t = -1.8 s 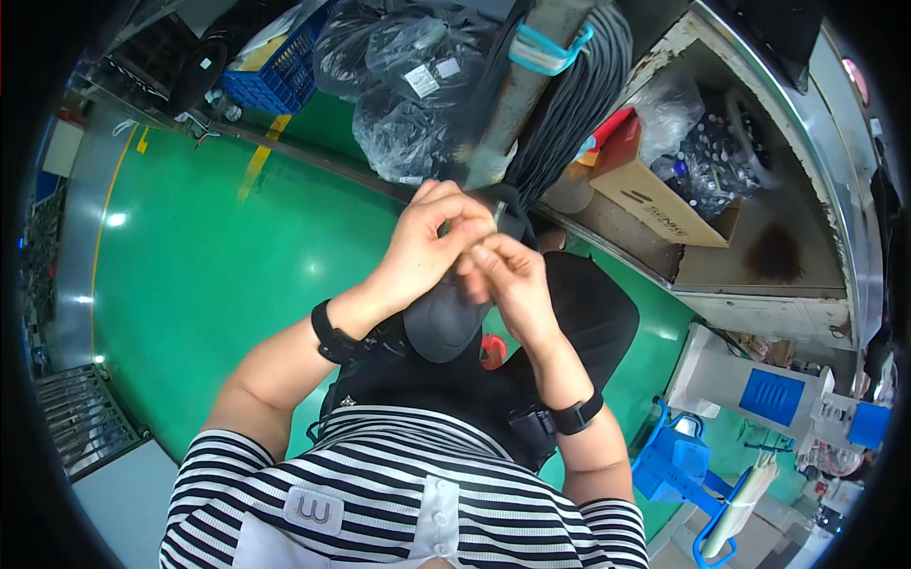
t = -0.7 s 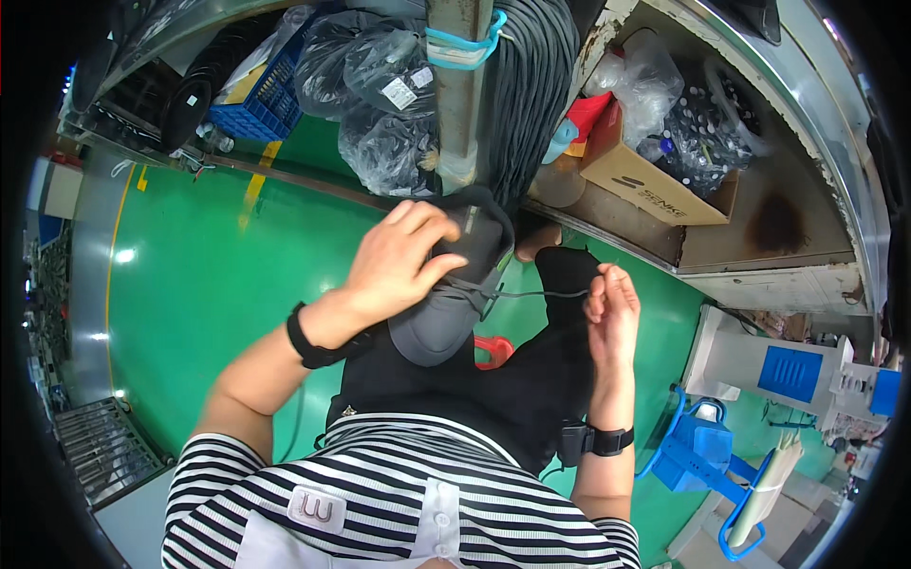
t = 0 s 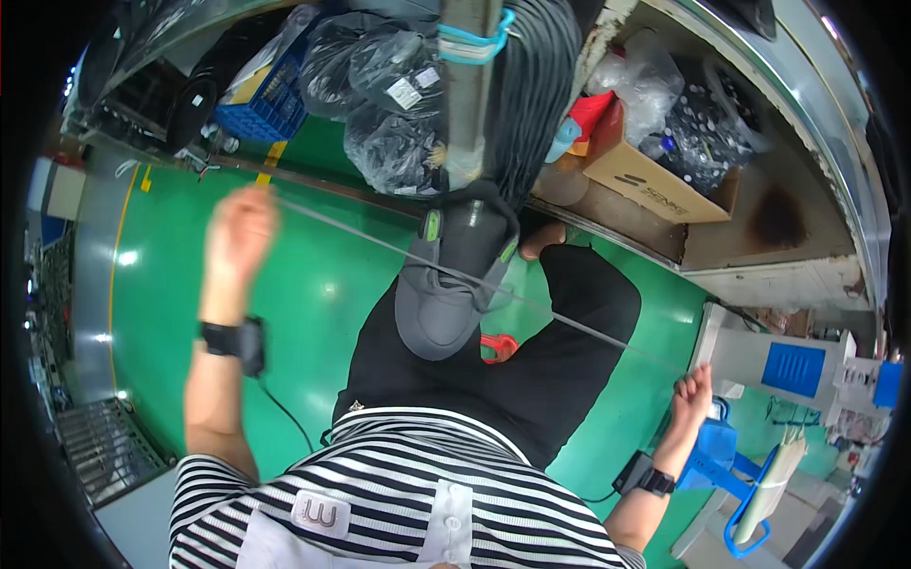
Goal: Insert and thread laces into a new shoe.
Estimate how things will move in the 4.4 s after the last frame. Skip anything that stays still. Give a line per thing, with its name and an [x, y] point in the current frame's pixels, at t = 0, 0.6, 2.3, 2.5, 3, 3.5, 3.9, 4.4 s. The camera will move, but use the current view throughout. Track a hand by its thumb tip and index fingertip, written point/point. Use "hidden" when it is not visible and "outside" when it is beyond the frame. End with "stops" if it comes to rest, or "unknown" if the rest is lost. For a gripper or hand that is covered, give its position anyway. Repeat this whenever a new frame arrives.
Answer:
grey sneaker with green accents: [454, 275] [451, 279] [454, 287] [451, 256] [450, 277] stops
left hand: [231, 204]/[236, 204] [412, 260]/[411, 247] [457, 232]/[451, 230] [455, 223]/[448, 213] [466, 268]/[455, 259] [449, 255]/[456, 243] [454, 258]/[458, 249] [478, 237]/[473, 232]
right hand: [707, 361]/[701, 360] [496, 283]/[498, 285] [486, 261]/[494, 265] [406, 371]/[411, 362] [485, 315]/[482, 316] [499, 305]/[498, 301] [495, 288]/[493, 284] [498, 259]/[500, 254]

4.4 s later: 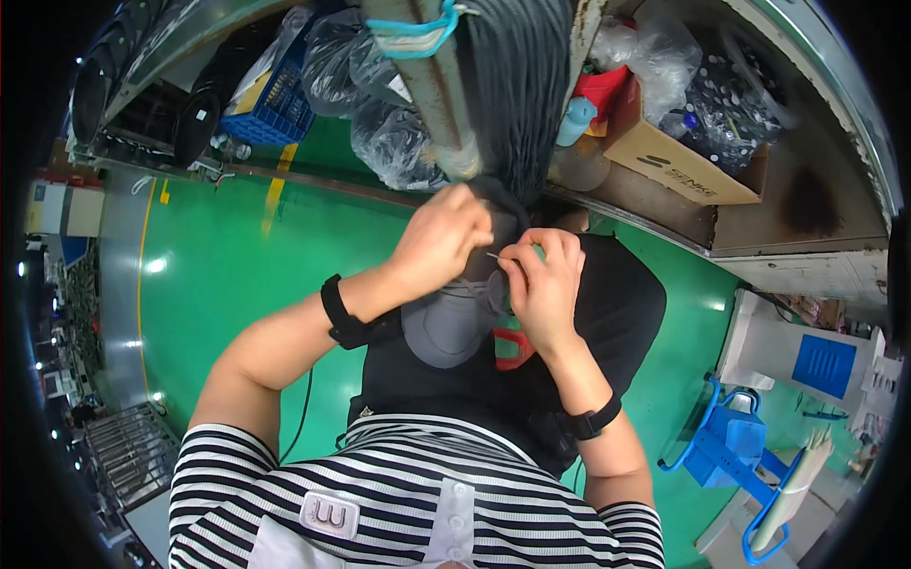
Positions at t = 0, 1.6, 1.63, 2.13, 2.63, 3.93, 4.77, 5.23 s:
grey shoelace: [473, 284] [451, 272] [457, 272] [478, 285] [470, 278] [473, 277] [480, 275] [468, 278]
left hand: [485, 238]/[479, 233] [240, 203]/[245, 209] [268, 204]/[274, 204] [444, 296]/[425, 258] [405, 268]/[417, 265] [441, 327]/[441, 315] [443, 309]/[448, 297] [422, 280]/[429, 277]
right hand: [507, 262]/[509, 256] [717, 307]/[715, 312] [703, 307]/[699, 313] [521, 306]/[531, 306] [518, 285]/[521, 277] [541, 287]/[531, 281] [557, 280]/[547, 270] [612, 279]/[603, 270]

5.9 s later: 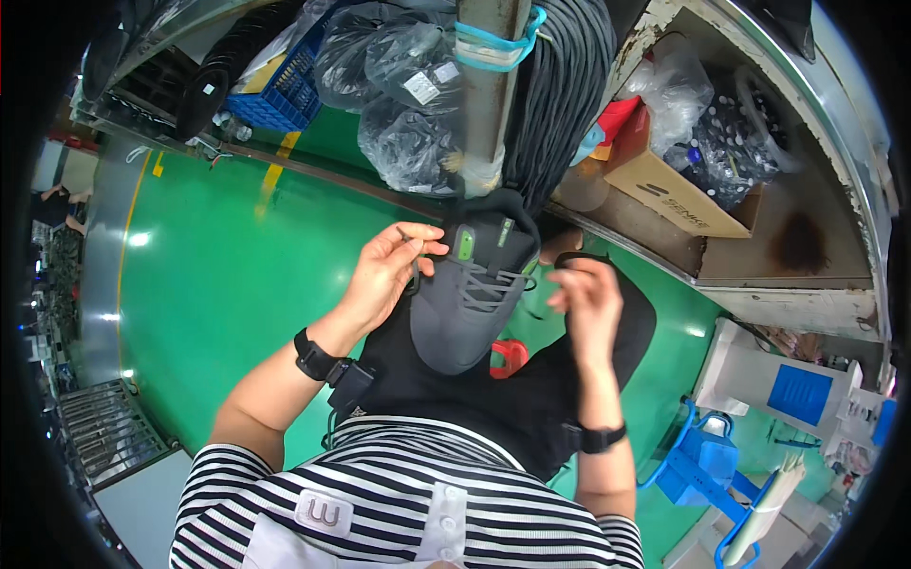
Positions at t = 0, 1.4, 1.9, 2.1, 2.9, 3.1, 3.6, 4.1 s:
grey sneaker with green accents: [471, 284] [463, 285] [455, 281] [453, 291] [467, 282] stops
grey shoelace: [484, 286] [465, 279] [459, 284] [459, 286] [474, 278] stops
left hand: [421, 245]/[433, 223] [429, 247]/[439, 235] [479, 241]/[479, 242] [483, 217]/[500, 216] [433, 230]/[428, 224] [438, 241]/[435, 236] [435, 232]/[431, 230] [442, 237]/[434, 239]
right hand: [570, 276]/[571, 266] [519, 279]/[525, 264] [486, 279]/[487, 273] [463, 275]/[459, 278] [533, 275]/[532, 276] [530, 278]/[529, 280] [530, 279]/[523, 285] [524, 281]/[531, 283]

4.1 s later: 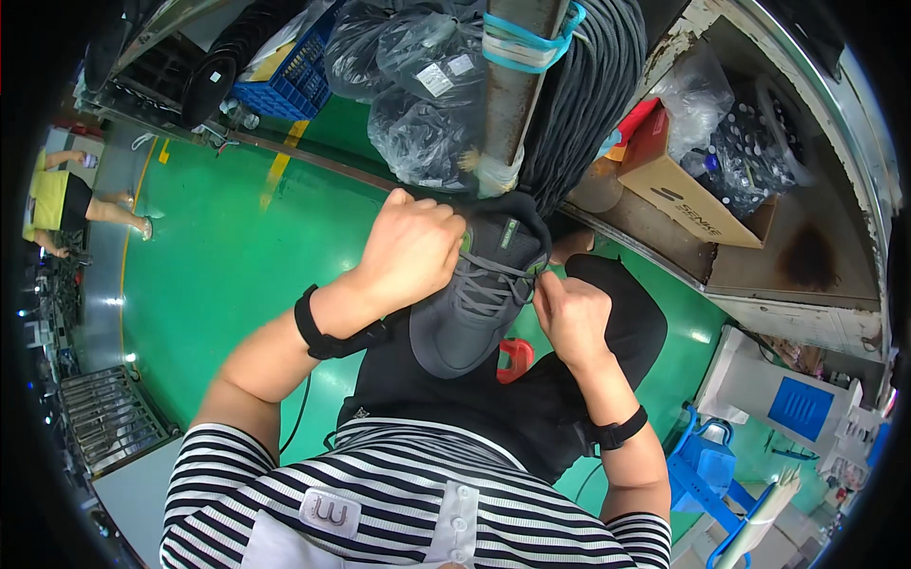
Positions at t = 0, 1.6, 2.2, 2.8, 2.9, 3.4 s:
grey shoelace: [487, 284] [501, 290] [505, 287] [496, 283] [497, 279] [507, 278]
left hand: [456, 239]/[448, 241] [485, 242]/[475, 237] [493, 246]/[483, 245] [502, 231]/[484, 237] [508, 229]/[492, 238] [451, 224]/[476, 230]
right hand: [539, 287]/[546, 289] [549, 280]/[553, 255] [548, 272]/[551, 260] [542, 218]/[539, 210] [558, 227]/[563, 209] [563, 253]/[549, 226]

